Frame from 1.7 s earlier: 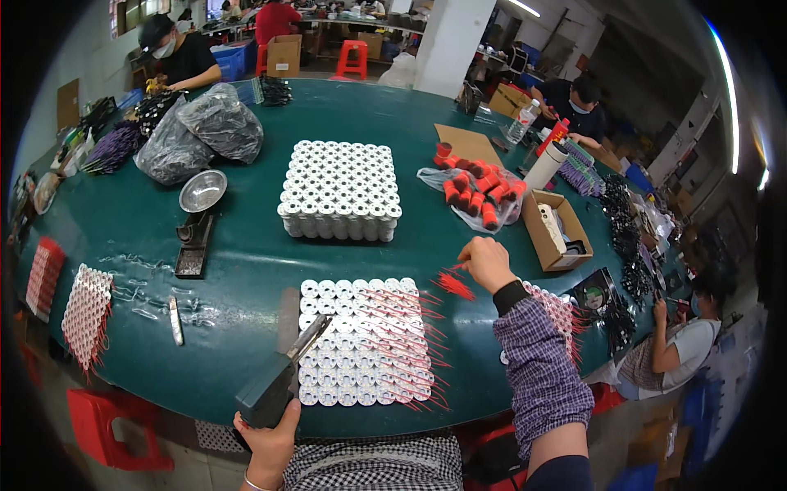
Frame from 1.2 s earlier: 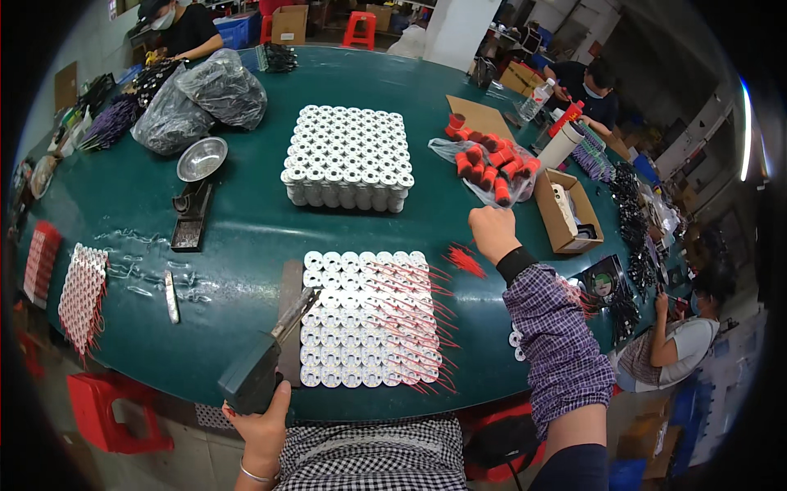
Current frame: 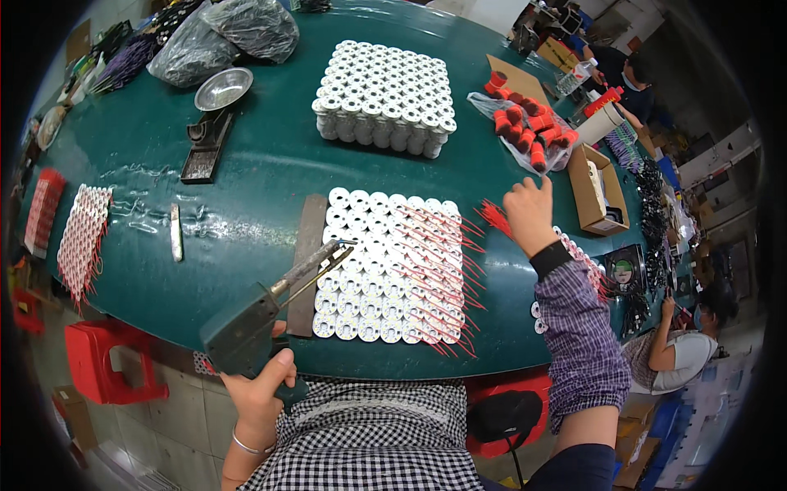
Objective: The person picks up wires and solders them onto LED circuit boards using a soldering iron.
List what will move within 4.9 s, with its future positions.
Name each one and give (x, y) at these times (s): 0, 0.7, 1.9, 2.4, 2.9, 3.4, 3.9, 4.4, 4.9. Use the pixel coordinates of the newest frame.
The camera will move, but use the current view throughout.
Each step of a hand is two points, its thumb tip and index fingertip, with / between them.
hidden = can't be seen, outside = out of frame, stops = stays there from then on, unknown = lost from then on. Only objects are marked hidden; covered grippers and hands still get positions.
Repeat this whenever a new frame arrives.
dark green soldering gun: (252, 322) (312, 334) (312, 344) (315, 348) (309, 352) (310, 357) (321, 364) (303, 370) (310, 370)
small bunch of short red wires: (471, 236) (399, 292) (398, 295) (390, 298) (389, 297) (397, 310) (397, 313) (396, 312) (389, 317)
left hand: (284, 353)/(257, 315) (327, 363)/(315, 342) (322, 366)/(315, 350) (323, 369)/(316, 355) (321, 371)/(314, 359) (321, 379)/(314, 364) (328, 384)/(321, 371) (316, 388)/(311, 377) (318, 393)/(311, 377)
right hand: (512, 203)/(510, 207) (413, 303)/(407, 292) (413, 305)/(407, 295) (407, 308)/(400, 298) (405, 306)/(399, 298) (414, 322)/(406, 311) (413, 324)/(405, 313) (413, 324)/(405, 312) (406, 329)/(398, 319)

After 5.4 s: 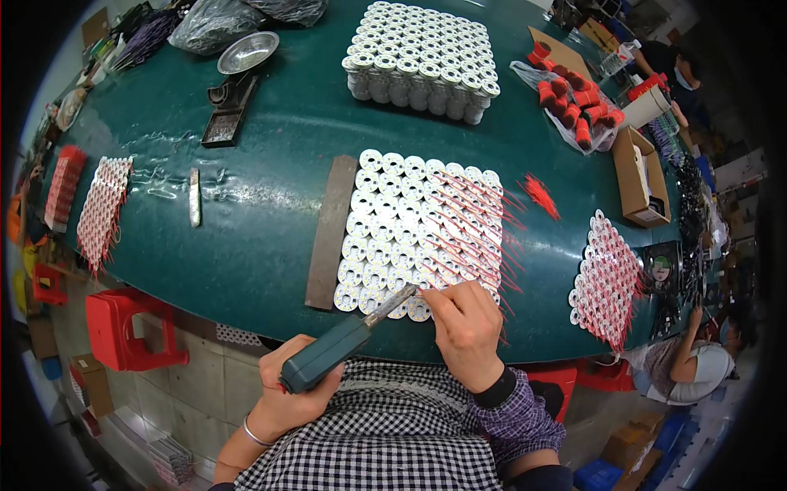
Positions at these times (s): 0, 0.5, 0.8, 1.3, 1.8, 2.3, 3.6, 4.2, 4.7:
dark green soldering gun: (336, 345) (320, 352) (329, 356) (339, 360) (322, 363) (326, 367) (320, 369) (302, 368) (287, 335)
small bunch of short red wires: (421, 291) (423, 296) (429, 306) (426, 307) (423, 308) (419, 313) (420, 313) hidden hidden
left hand: (340, 366)/(334, 354) (332, 374)/(325, 357) (336, 380)/(329, 363) (343, 382)/(335, 371) (332, 386)/(324, 369) (335, 388)/(327, 370) (331, 386)/(324, 370) (320, 389)/(315, 374) (312, 362)/(293, 331)
right hand: (436, 305)/(429, 293) (439, 310)/(434, 299) (443, 320)/(438, 308) (441, 320)/(436, 310) (437, 326)/(431, 315) (429, 323)/(427, 315) (426, 318)/(428, 315) (429, 317)/(432, 317) (548, 225)/(552, 223)

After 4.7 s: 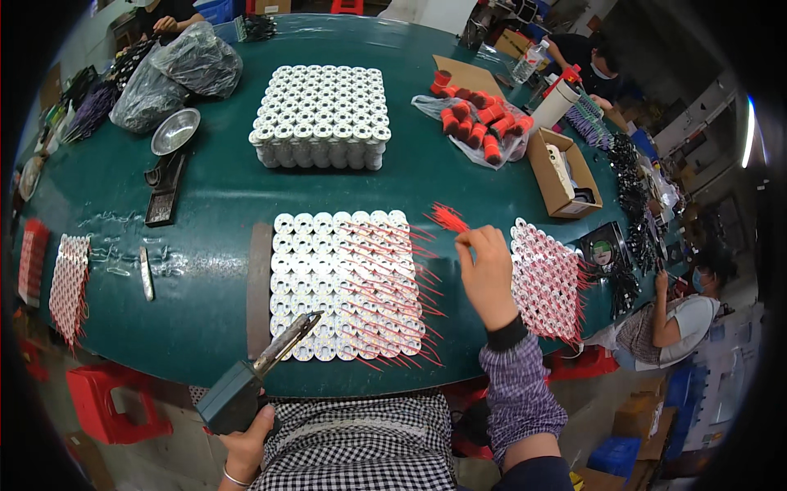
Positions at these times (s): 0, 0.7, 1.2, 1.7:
dark green soldering gun: (241, 387) (236, 373) (231, 370) (220, 362)
left hand: (268, 408)/(247, 383) (261, 394)/(235, 367) (256, 391)/(231, 364) (242, 383)/(216, 356)
right hand: (461, 246)/(464, 243) (455, 221)/(458, 219) (463, 227)/(456, 216) (470, 226)/(466, 224)

